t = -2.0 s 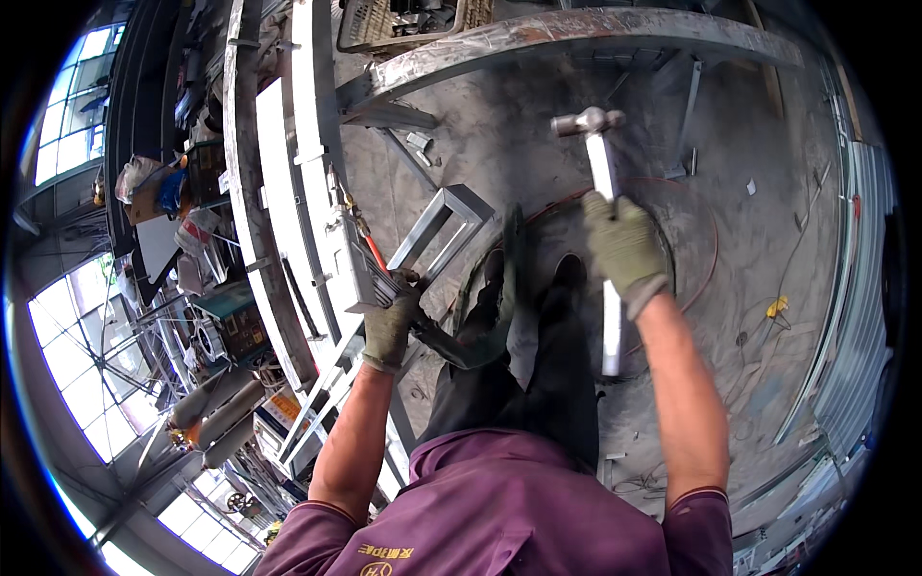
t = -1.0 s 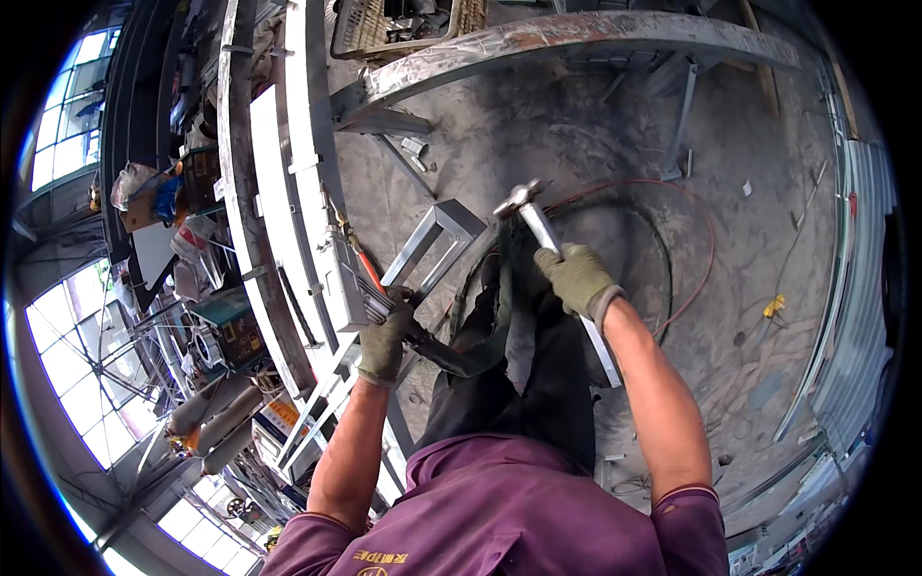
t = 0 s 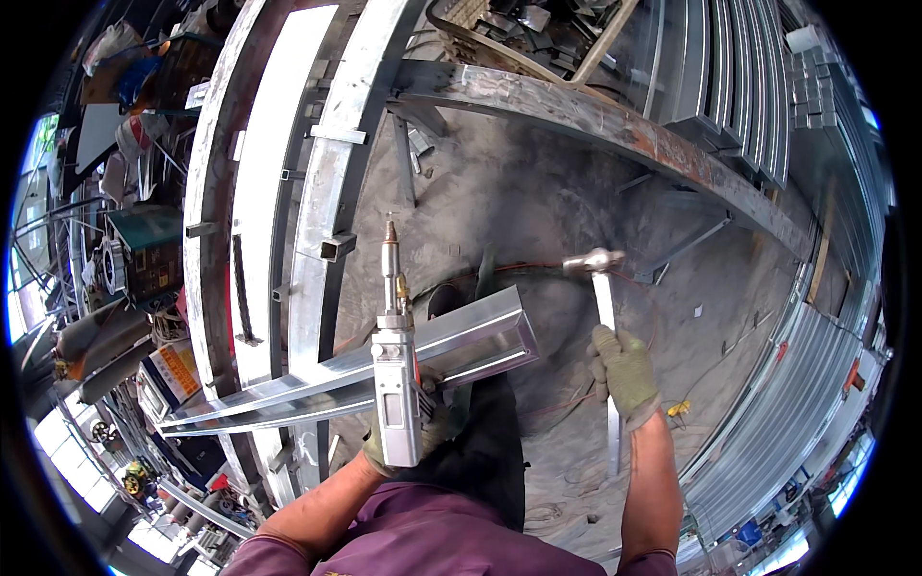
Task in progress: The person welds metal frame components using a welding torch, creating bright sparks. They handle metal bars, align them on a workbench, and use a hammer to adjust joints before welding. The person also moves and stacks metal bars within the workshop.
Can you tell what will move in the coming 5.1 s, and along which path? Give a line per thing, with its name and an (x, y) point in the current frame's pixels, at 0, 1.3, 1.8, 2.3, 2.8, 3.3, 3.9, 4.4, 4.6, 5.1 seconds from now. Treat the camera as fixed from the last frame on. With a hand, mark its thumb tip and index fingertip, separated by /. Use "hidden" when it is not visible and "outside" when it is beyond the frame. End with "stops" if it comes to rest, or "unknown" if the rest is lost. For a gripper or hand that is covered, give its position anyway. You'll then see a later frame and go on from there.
ball-peen hammer with silver handle: (608, 328) (601, 335) (592, 331) (560, 269) (558, 200) (568, 262) (297, 191) (262, 203) stops
silver laser welding torch: (395, 367) (331, 360) (337, 348) (355, 350) (351, 358) (374, 343) (292, 416) (285, 408) (270, 398) (390, 419)
long narrow rectangular metal frame: (346, 383) (364, 361) (353, 363) (336, 372) (328, 373) (297, 394) (231, 418) (223, 412) (242, 412) (331, 422)
left hand: (441, 403)/(433, 388) (423, 382)/(398, 355) (430, 373)/(408, 354) (432, 379)/(410, 357) (431, 380)/(408, 351) (443, 380)/(421, 351) (352, 436)/(341, 402) (331, 429)/(317, 395) (326, 425)/(310, 379) (438, 479)/(437, 431)
right hand: (589, 331)/(588, 356) (585, 362)/(587, 379) (586, 354)/(601, 368) (581, 273)/(601, 264) (576, 238)/(596, 238) (589, 283)/(611, 279) (285, 196)/(295, 145) (264, 245)/(284, 224) (293, 420)/(287, 372) (407, 484)/(426, 433)

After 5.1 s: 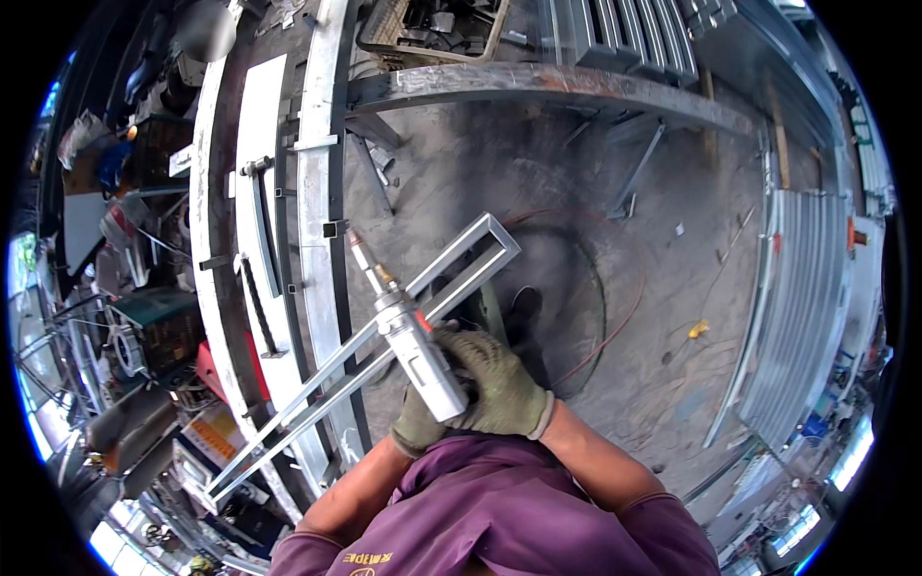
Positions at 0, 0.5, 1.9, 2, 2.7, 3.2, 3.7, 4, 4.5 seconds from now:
silver laser welding torch: (412, 343) (618, 316) (615, 241) (612, 252) (608, 231) stops
long narrow rectangular metal frame: (360, 356) (395, 357) (359, 358) (365, 358) stops
left hand: (474, 397)/(458, 352) (540, 383)/(531, 331) (386, 292)/(385, 299) stops
right hand: (444, 401)/(444, 333) (590, 355)/(596, 335) (642, 283)/(624, 253) (640, 284)/(618, 258) (633, 265)/(618, 250) (637, 266)/(615, 247) (635, 266)/(618, 252) stops

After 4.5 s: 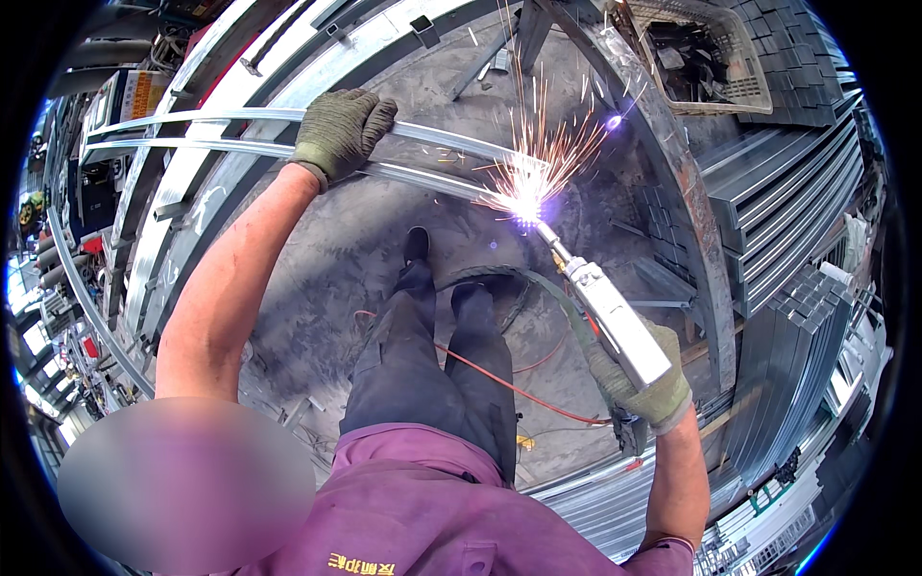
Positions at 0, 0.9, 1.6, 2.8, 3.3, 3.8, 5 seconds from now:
silver laser welding torch: (609, 308) (597, 314) (721, 272) (614, 248) (571, 264) (563, 250) (568, 243)
long narrow rectangular metal frame: (314, 140) (312, 139) (317, 140) (350, 156) (333, 142) (323, 136) (327, 144)
left hand: (389, 116)/(377, 117) (390, 110)/(372, 120) (370, 107)/(357, 110) (372, 107)/(360, 92) (385, 85)/(370, 68) (379, 80)/(366, 56) (381, 83)/(369, 70)
right hand: (593, 360)/(600, 332) (592, 356)/(600, 333) (661, 282)/(681, 261) (573, 259)/(583, 243) (536, 271)/(546, 266) (527, 261)/(535, 253) (532, 254)/(539, 252)

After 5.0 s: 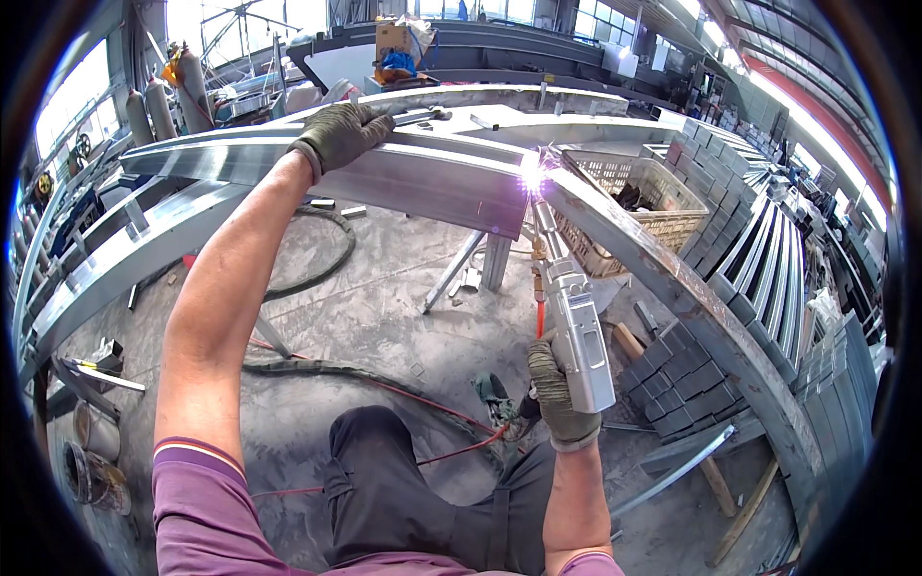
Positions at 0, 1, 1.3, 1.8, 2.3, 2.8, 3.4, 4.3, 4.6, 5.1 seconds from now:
silver laser welding torch: (575, 317) (573, 322) (573, 323) (571, 326) (570, 328) (569, 333) (568, 335) (567, 340) stops
right hand: (531, 355)/(539, 349) (529, 360)/(539, 348) (529, 362)/(533, 356) (528, 364)/(536, 350) (527, 364)/(533, 359) (526, 370)/(536, 351) (524, 373)/(535, 353) (527, 377)/(535, 356) stops

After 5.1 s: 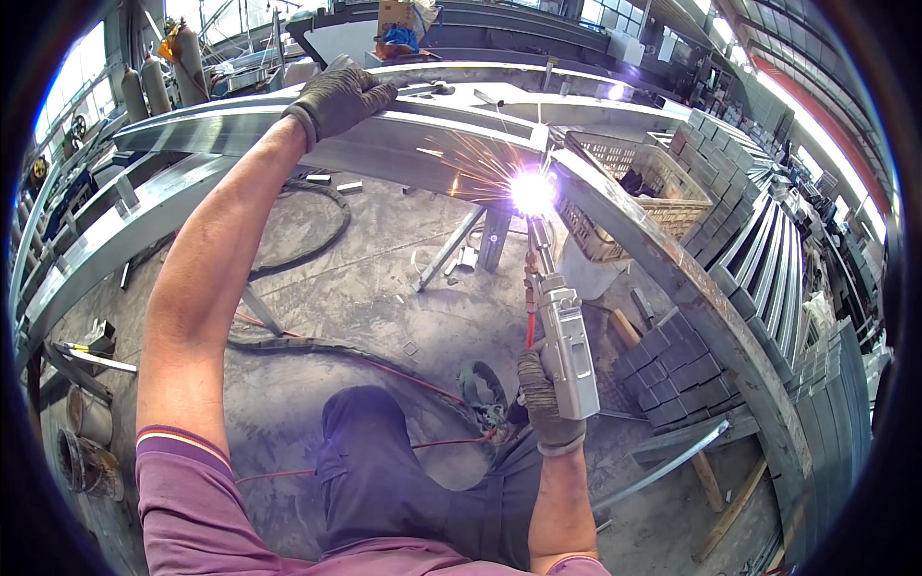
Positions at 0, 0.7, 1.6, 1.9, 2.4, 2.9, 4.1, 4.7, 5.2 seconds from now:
silver laser welding torch: (563, 330) (560, 333) (556, 339) (529, 332) (536, 355) (562, 347) (555, 343) stops
right hand: (519, 366)/(532, 348) (517, 370)/(528, 353) (515, 373)/(524, 360) (502, 367)/(509, 357) (503, 385)/(512, 371) (522, 379)/(534, 358) (515, 373)/(526, 354) stops

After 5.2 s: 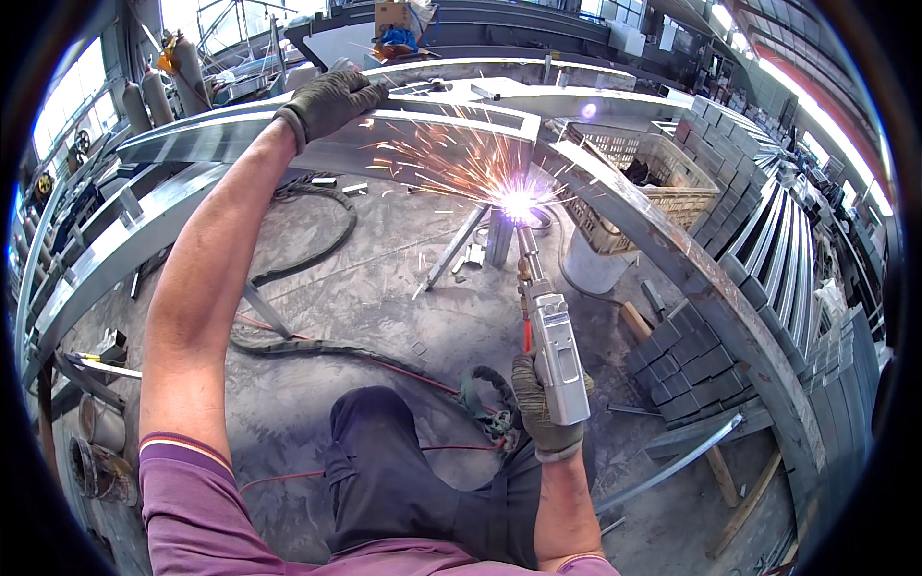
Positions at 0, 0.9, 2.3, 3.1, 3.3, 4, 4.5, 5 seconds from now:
silver laser welding torch: (555, 340) (570, 341) (562, 337) (557, 340) (549, 333) (576, 347) (590, 343) (584, 345)
long narrow rectangular metal frame: (318, 140) (321, 140) (320, 141) (321, 139) (314, 140) (320, 134) (277, 150) (313, 150)
left hand: (383, 93)/(363, 104) (377, 92)/(368, 95) (380, 91)/(369, 95) (386, 93)/(363, 103) (385, 92)/(368, 100) (407, 167)/(415, 106) (417, 181)/(398, 116) (399, 176)/(403, 107)
right hand: (517, 372)/(527, 349) (529, 373)/(540, 353) (522, 370)/(531, 357) (520, 371)/(529, 355) (525, 364)/(535, 357) (539, 373)/(548, 360) (558, 365)/(562, 354) (552, 372)/(558, 362)

